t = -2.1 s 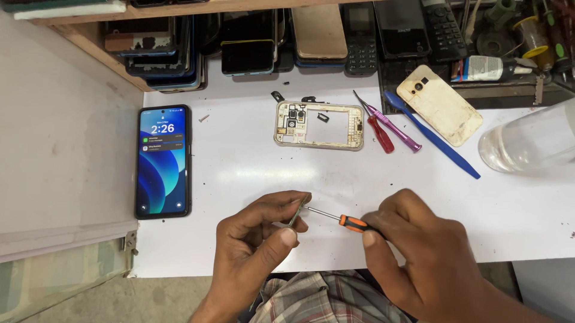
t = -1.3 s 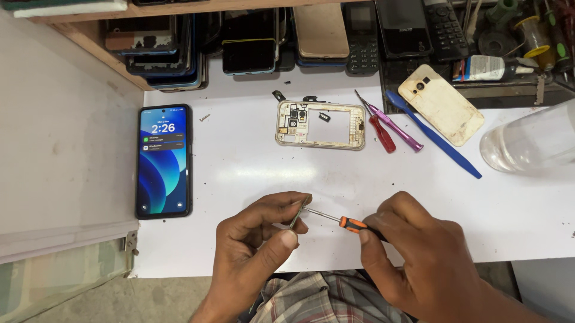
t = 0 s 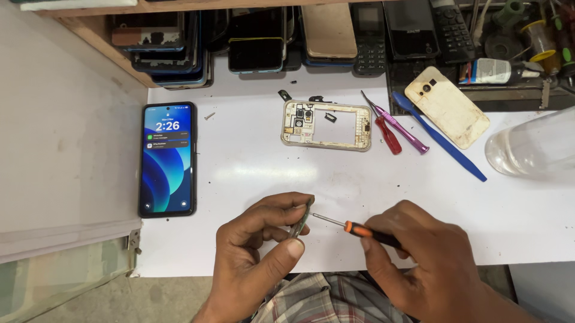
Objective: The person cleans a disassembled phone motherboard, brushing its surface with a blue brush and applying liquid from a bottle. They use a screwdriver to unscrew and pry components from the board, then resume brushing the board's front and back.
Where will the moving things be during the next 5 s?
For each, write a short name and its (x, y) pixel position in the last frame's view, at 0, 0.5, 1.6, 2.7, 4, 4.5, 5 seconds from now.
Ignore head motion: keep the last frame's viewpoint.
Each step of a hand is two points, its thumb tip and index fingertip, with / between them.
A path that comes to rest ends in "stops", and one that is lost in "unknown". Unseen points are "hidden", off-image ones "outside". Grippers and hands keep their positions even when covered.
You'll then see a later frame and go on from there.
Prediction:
teal phone motherboard: (301, 222) (302, 220) (277, 233) (255, 231) (302, 221) (311, 200) (315, 184)
orange and black screwdriver: (358, 230) (359, 230) (390, 184) (348, 132) (355, 156) (349, 145) (347, 150)
metal shield plate: hidden hidden hidden hidden hidden (306, 189) (312, 163)
left hand: (301, 244)/(303, 214) (300, 241)/(302, 211) (254, 190)/(289, 190) (223, 189)/(277, 184) (281, 181)/(326, 178) (326, 207)/(296, 167) (301, 181)/(274, 139)
right hand: (366, 245)/(364, 228) (365, 248)/(370, 231) (391, 198)/(392, 189) (351, 144)/(354, 135) (353, 178)/(334, 167) (345, 173)/(335, 151) (336, 172)/(331, 167)

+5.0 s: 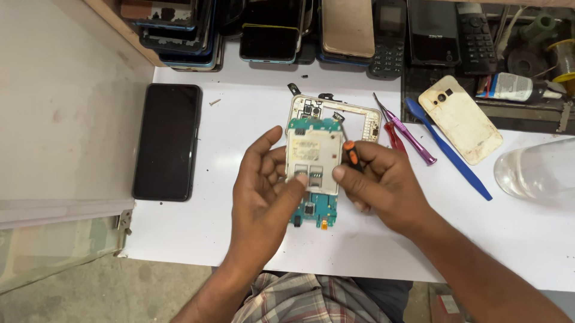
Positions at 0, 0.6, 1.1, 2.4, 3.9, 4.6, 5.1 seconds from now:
teal phone motherboard: (314, 184) (315, 167) (300, 161) (315, 163) (316, 192) (312, 201) (323, 179)
orange and black screwdriver: (351, 153) (356, 154) (340, 171) (361, 141) (348, 163) (353, 154) (371, 132)
metal shield plate: (314, 161) (320, 151) hidden (302, 153) (297, 204) (260, 180) (209, 174)
left hand: (301, 179)/(278, 133) (331, 194)/(287, 140) (311, 185)/(293, 143) (294, 189)/(279, 148) (316, 230)/(304, 181) (256, 174)/(272, 148) (163, 153)/(233, 133)
right hand: (338, 173)/(333, 168) (340, 173)/(340, 163) (328, 206)/(326, 175) (351, 162)/(335, 156) (339, 202)/(326, 155) (351, 186)/(334, 146) (368, 163)/(355, 127)

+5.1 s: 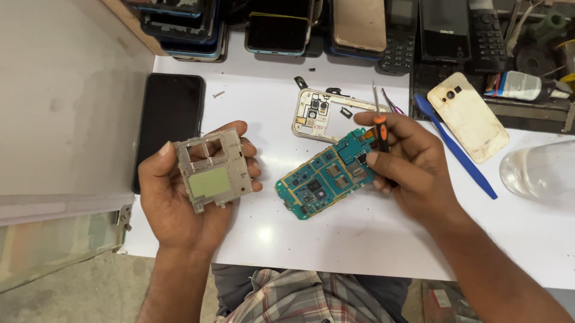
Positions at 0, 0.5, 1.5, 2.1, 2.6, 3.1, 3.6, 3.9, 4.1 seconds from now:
teal phone motherboard: (328, 175) (324, 185) (323, 191) (268, 178) (284, 173) (275, 175) (308, 174) (327, 169) (326, 167)
orange and black screwdriver: (380, 128) (357, 127) (357, 130) (381, 124) stops
metal shield plate: (213, 169) (247, 181) (244, 122) stops
clear spray bottle: (544, 173) (544, 173) (544, 173) (544, 173) outside outside outside (455, 292) (399, 283)
left hand: (166, 147)/(237, 127) (205, 149)/(281, 136) (284, 142)/(317, 155) (224, 149)/(301, 148) (240, 141)/(318, 141) (237, 143)/(306, 144) (253, 136)/(343, 143) (273, 127)/(367, 132) (270, 129)/(362, 131)
right hand: (375, 160)/(362, 123) (344, 152)/(345, 132) (345, 154)/(344, 140) (427, 133)/(449, 105) outside outside outside (418, 295)/(480, 207) (379, 296)/(389, 216)

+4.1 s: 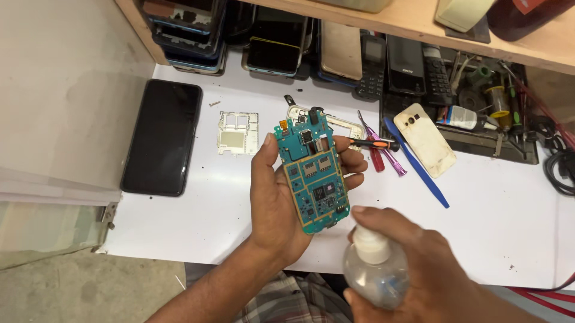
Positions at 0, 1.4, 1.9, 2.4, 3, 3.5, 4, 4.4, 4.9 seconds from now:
teal phone motherboard: (312, 172) (286, 187) (292, 221) (296, 224) (267, 189) (279, 190) (294, 193) stops
clear spray bottle: (376, 269) hidden (470, 176) stops
blue brush: (417, 163) (417, 163) (417, 163) (417, 163) (400, 139) (432, 145) (360, 178) (338, 216) (336, 223)
left hand: (264, 136)/(343, 142) (244, 153)/(313, 161) (243, 176)/(330, 190) (246, 177)/(337, 196) (220, 155)/(294, 160) (247, 151)/(307, 153) (265, 154)/(311, 161) (265, 156)/(308, 144) (262, 156)/(311, 152)

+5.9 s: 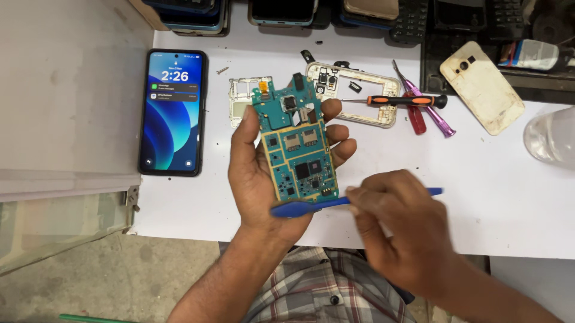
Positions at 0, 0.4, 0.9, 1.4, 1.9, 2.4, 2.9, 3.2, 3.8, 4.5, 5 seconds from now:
teal phone motherboard: (296, 145) (273, 136) (271, 135) (278, 143) (286, 150) (299, 157) (304, 160) (276, 147) (283, 155) (270, 146) (278, 147)
blue brush: (352, 200) (358, 200) (351, 205) (355, 191) (361, 187) (394, 165) (399, 160) (382, 186) (352, 177) (351, 211) (354, 201)
left hand: (239, 111)/(305, 94) (209, 108)/(278, 81) (200, 110)/(271, 82) (211, 117)/(284, 97) (224, 122)/(302, 100) (243, 116)/(318, 105) (250, 118)/(322, 105) (221, 114)/(292, 98) (223, 137)/(292, 104) (211, 125)/(280, 103) (220, 125)/(289, 98)
right hand: (358, 205)/(354, 191) (364, 202)/(367, 196) (360, 205)/(360, 196) (360, 197)/(360, 189) (368, 190)/(368, 182) (395, 174)/(399, 167) (401, 166)/(404, 159) (382, 188)/(386, 180) (353, 193)/(358, 183) (346, 213)/(352, 201) (349, 206)/(355, 194)

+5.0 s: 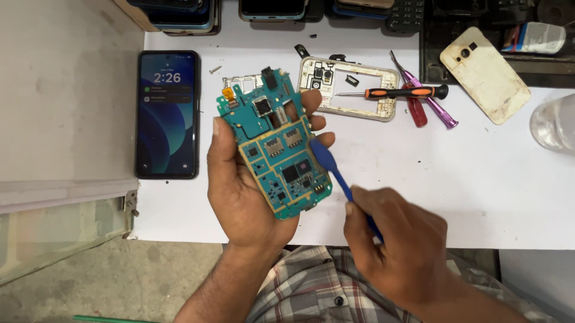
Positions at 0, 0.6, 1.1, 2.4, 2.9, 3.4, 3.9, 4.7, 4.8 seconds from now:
teal phone motherboard: (274, 146) (274, 147) (291, 155) (293, 155) (311, 170) (317, 176) (313, 179) (319, 185) (315, 185)
blue brush: (352, 199) (352, 190) (359, 189) (391, 159) (363, 155) (366, 160) (416, 143) (409, 146) (406, 151)
left hand: (213, 126)/(283, 95) (208, 127)/(284, 94) (235, 121)/(310, 108) (245, 122)/(309, 108) (267, 139)/(328, 127) (267, 136)/(337, 132) (270, 136)/(339, 134) (273, 143)/(343, 145) (269, 141)/(340, 143)
right hand: (349, 203)/(355, 191) (355, 200)/(359, 186) (369, 191)/(358, 180) (388, 158)/(387, 151) (366, 155)/(366, 144) (368, 163)/(367, 149) (418, 137)/(417, 133) (413, 150)/(413, 139) (410, 153)/(410, 143)

